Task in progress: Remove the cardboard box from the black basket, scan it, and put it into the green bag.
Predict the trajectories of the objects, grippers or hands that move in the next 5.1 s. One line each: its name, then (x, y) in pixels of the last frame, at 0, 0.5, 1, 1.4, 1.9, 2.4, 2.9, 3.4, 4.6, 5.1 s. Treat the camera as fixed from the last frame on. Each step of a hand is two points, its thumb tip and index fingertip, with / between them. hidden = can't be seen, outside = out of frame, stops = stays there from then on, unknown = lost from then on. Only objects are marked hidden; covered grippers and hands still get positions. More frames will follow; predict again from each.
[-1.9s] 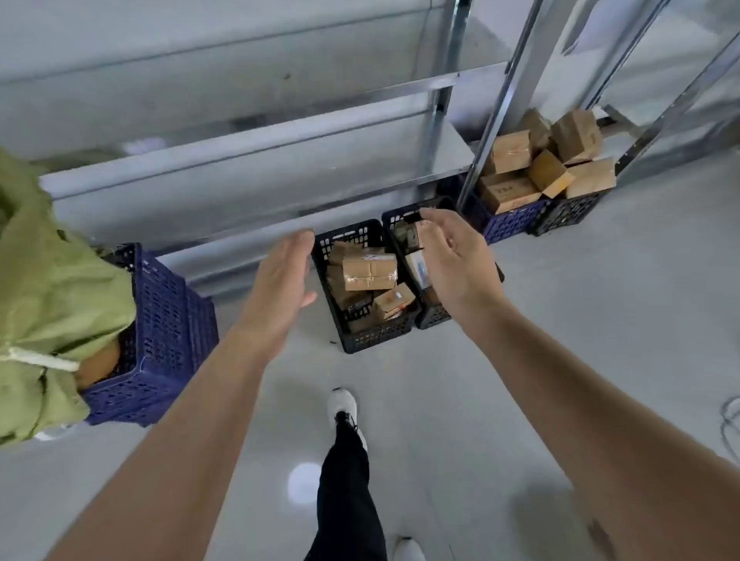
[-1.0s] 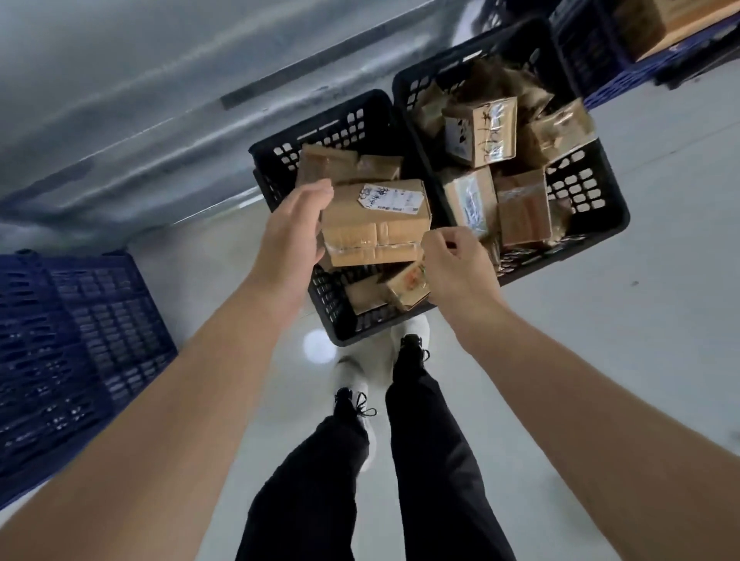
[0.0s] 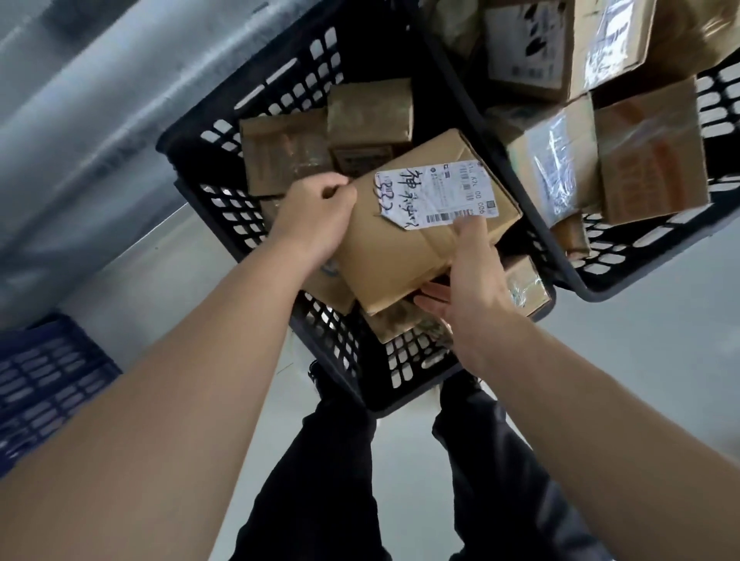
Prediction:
flat cardboard box with handwritten label: (419, 220) (436, 186) hidden hidden hidden hidden hidden hidden hidden hidden
left hand: (350, 186)/(364, 189) (346, 149)/(319, 189) unknown
right hand: (461, 223)/(458, 233) (605, 197)/(549, 190) unknown

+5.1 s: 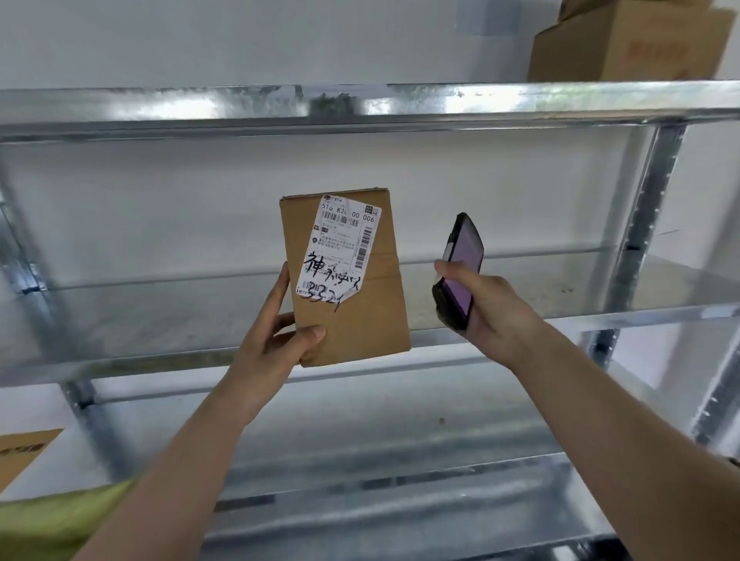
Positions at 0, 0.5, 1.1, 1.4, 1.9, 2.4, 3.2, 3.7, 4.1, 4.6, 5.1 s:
flat cardboard box with handwritten label: (345, 278) (381, 331) (496, 375) (567, 378) (586, 379) (583, 369) (584, 357) (519, 395) (258, 482) outside outside
black handheld scanner: (459, 272) (596, 389) hidden hidden hidden hidden hidden hidden hidden outside outside
left hand: (319, 323)/(288, 263) (343, 444)/(296, 346) outside unknown
right hand: (433, 270)/(440, 277) (635, 361)/(564, 353) unknown

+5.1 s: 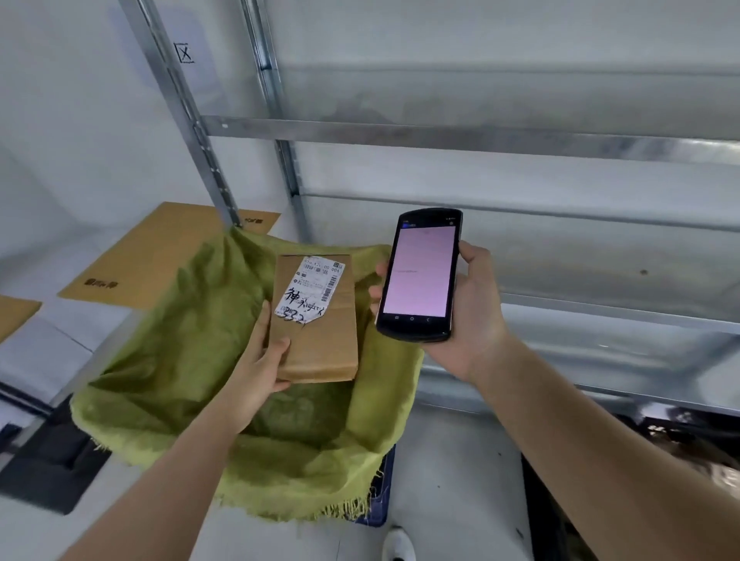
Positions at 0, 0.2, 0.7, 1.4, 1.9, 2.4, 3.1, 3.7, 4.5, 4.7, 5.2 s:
flat cardboard box with handwritten label: (314, 318) (315, 380) stops
black handheld scanner: (420, 274) (411, 276) (469, 365) outside outside outside outside outside outside outside hidden
cardboard box with red stripe: hidden hidden hidden hidden outside outside outside (701, 501) outside outside hidden
left hand: (283, 334)/(263, 300) (273, 333)/(264, 306) (351, 313)/(356, 296) (711, 463)/(712, 456) outside (722, 535)/(716, 525) outside/(657, 542) (712, 508)/(668, 461) outside outside outside
right hand: (451, 244)/(404, 252) (439, 248)/(395, 254) (513, 343)/(457, 331) outside outside outside outside outside outside outside unknown

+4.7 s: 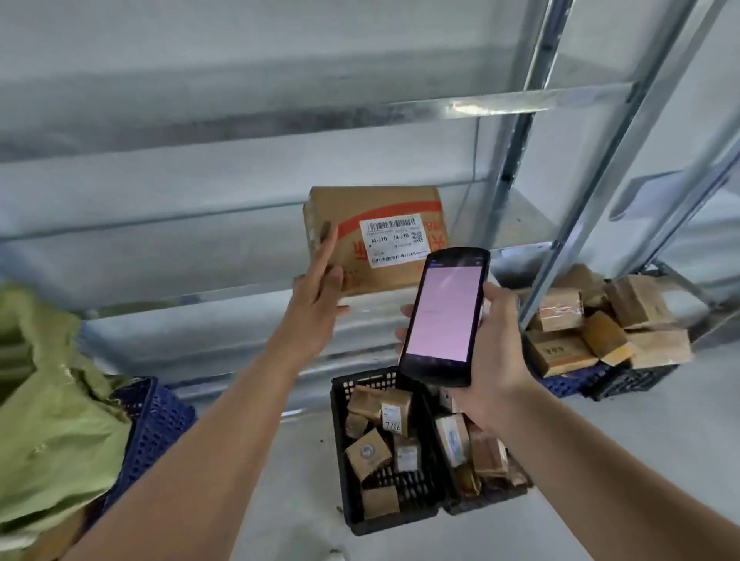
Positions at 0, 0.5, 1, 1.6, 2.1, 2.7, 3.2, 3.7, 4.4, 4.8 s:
black handheld scanner: (444, 316) (485, 180) (476, 50) (448, 37) outside outside outside outside (170, 560) (396, 517)
cardboard box with red stripe: (376, 238) (350, 14) outside outside outside outside outside outside hidden hidden
left hand: (341, 263)/(337, 220) (270, 152)/outside (164, 15)/outside (142, 40)/outside outside outside outside outside (72, 438)/(129, 400) (295, 404)/(306, 386)
right hand: (481, 284)/(425, 292) (548, 88)/(413, 137) outside outside outside outside outside outside (198, 539)/(164, 494) (440, 502)/(370, 470)

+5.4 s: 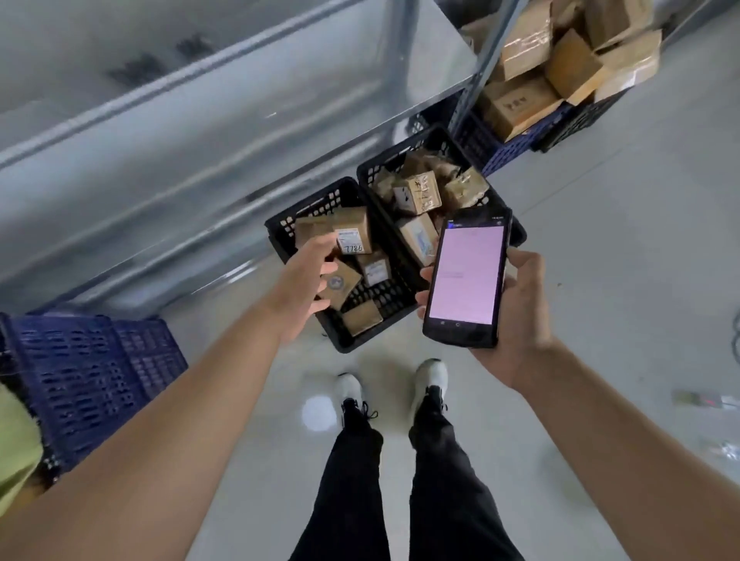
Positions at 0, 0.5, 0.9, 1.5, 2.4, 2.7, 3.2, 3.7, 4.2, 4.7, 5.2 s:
black handheld scanner: (467, 276) (398, 272) (388, 274) (389, 271) (383, 250) (567, 337) hidden hidden hidden hidden hidden
small taped cardboard box marked 7786: (340, 283) (340, 283) (340, 278) (334, 261) (259, 198) (183, 214) hidden hidden hidden hidden hidden
left hand: (336, 236)/(339, 237) (351, 265)/(346, 255) (350, 300)/(335, 263) (325, 263)/(322, 258) (182, 249)/(177, 189) unknown
right hand: (496, 253)/(436, 257) (409, 258)/(386, 269) (394, 261)/(376, 275) (397, 256)/(375, 269) (420, 213)/(352, 221) (696, 213)/(506, 307) unknown

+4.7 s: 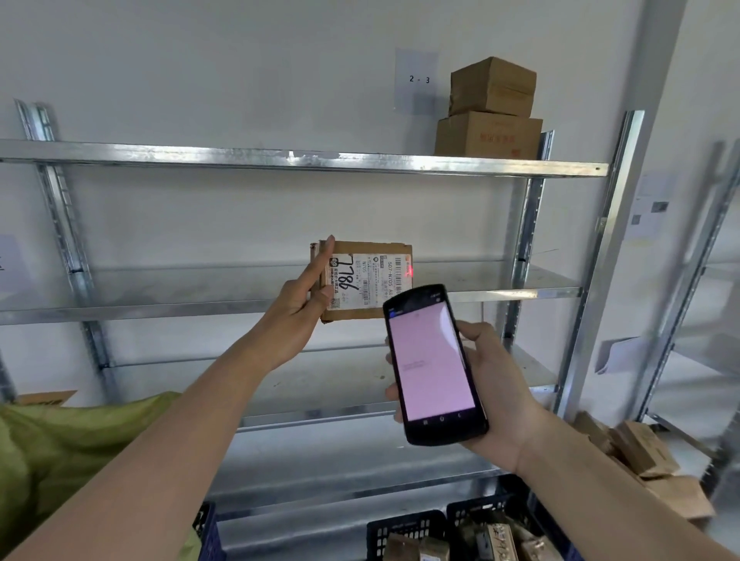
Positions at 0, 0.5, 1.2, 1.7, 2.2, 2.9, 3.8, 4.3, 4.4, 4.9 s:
black handheld scanner: (435, 364) (440, 393) (464, 361) (357, 374) (155, 434) (240, 443) (501, 525) (491, 552) outside outside
small taped cardboard box marked 7786: (363, 280) (377, 282) (384, 279) (276, 354) (52, 447) (24, 520) hidden hidden hidden hidden
left hand: (332, 286)/(337, 237) (344, 289)/(349, 244) (345, 286)/(347, 241) (233, 366)/(219, 324) (12, 467)/outside (146, 440)/(158, 431) (425, 487)/(430, 488) (432, 531)/(437, 533) (431, 544)/(435, 546) outside
right hand: (447, 322)/(400, 341) (444, 341)/(386, 372) (476, 320)/(419, 334) (377, 346)/(330, 349) (172, 402)/(139, 413) (259, 417)/(231, 423) (523, 510)/(485, 503) (505, 540)/(478, 537) (499, 553)/(472, 551) outside

